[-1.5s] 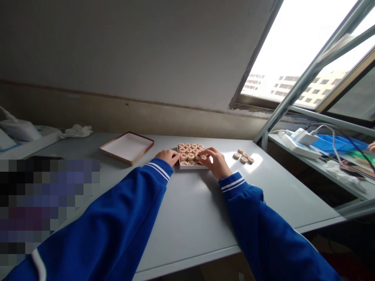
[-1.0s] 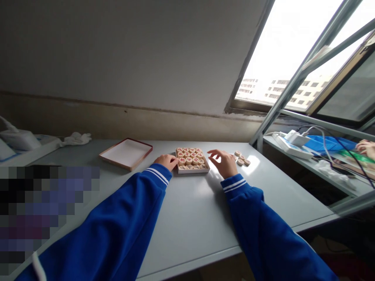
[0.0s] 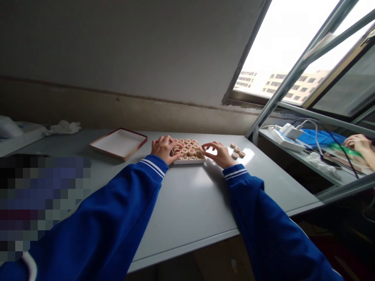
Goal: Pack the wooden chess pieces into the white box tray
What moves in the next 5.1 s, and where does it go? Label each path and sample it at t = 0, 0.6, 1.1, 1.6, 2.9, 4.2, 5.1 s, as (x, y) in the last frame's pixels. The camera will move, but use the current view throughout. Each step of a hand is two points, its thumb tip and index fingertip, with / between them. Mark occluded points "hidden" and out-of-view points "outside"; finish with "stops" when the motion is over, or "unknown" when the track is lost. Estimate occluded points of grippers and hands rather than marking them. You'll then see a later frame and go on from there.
round wooden chess piece: (235, 155) (235, 155) (230, 155) (178, 155) stops
round wooden chess piece: (237, 150) (237, 150) (237, 150) (237, 150) (186, 154) stops
round wooden chess piece: (241, 155) (241, 155) (241, 155) (241, 155) (241, 155) (194, 154) (193, 156)
left hand: (182, 154)/(180, 147) (178, 148)/(173, 146) (177, 151)/(172, 159) (177, 151)/(173, 159) (178, 153)/(171, 160) (174, 153)/(171, 160) (174, 153)/(171, 161)
right hand: (203, 152)/(203, 147) (201, 150)/(202, 149) (228, 154)/(228, 152) (180, 157)/(179, 151) (187, 158)/(186, 152) (196, 156)/(194, 150) (220, 145)/(219, 140)

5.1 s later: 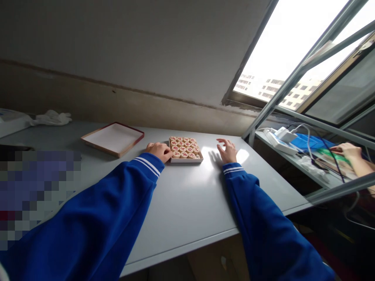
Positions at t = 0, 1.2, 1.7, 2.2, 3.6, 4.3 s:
printed cardboard box lid: (113, 138) (113, 138) (113, 138) (137, 122) (182, 147) (179, 144)
left hand: (172, 152)/(168, 159) (172, 152)/(169, 158) (169, 146)/(166, 151) (144, 131)/(147, 129) (172, 139)/(167, 132) (168, 134)/(167, 129)
right hand: (218, 145)/(217, 140) (200, 156)/(199, 149) (200, 156)/(199, 150) (211, 144)/(206, 142) (189, 148)/(189, 135) (187, 142)/(187, 133)

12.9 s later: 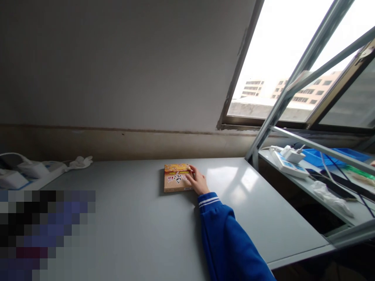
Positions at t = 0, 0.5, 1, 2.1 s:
printed cardboard box lid: (178, 177) (176, 178) (177, 171) (131, 170)
right hand: (186, 175)/(188, 166) (182, 179)/(186, 165) (186, 185)/(193, 164) (193, 168)/(190, 165)

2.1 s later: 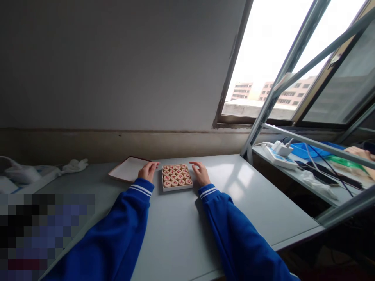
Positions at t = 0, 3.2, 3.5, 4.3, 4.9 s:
white box tray: (176, 177) (176, 177) (176, 177) (176, 177) (175, 185)
round wooden chess piece: (186, 176) (186, 176) (186, 176) (203, 176) hidden
round wooden chess piece: (185, 171) (202, 174) stops
right hand: (193, 165)/(189, 162) (199, 172)/(202, 170) (197, 171)/(197, 169) (203, 175)/(207, 174) (190, 197)/(189, 187)

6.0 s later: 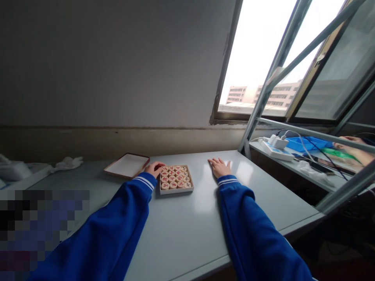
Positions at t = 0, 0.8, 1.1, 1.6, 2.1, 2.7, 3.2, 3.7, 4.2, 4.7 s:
round wooden chess piece: (180, 179) (180, 179) (180, 179) hidden hidden (180, 177) (196, 165) hidden hidden hidden
round wooden chess piece: (181, 183) (181, 183) (181, 183) (181, 183) (181, 183) (181, 183) (181, 183) (181, 183) (182, 182) (188, 173)
round wooden chess piece: (178, 169) (194, 162) hidden hidden hidden hidden hidden hidden hidden hidden
round wooden chess piece: (179, 174) (179, 174) (179, 174) (177, 173) (203, 169) (208, 165) hidden hidden hidden hidden
right hand: (212, 163)/(206, 160) (194, 161)/(196, 162) (203, 163)/(199, 155) (183, 174)/(174, 170) (202, 166)/(200, 161) (180, 177)/(178, 175) (195, 167)/(197, 165) (208, 166)/(204, 162) (181, 183)/(177, 179) (187, 175)/(185, 171)

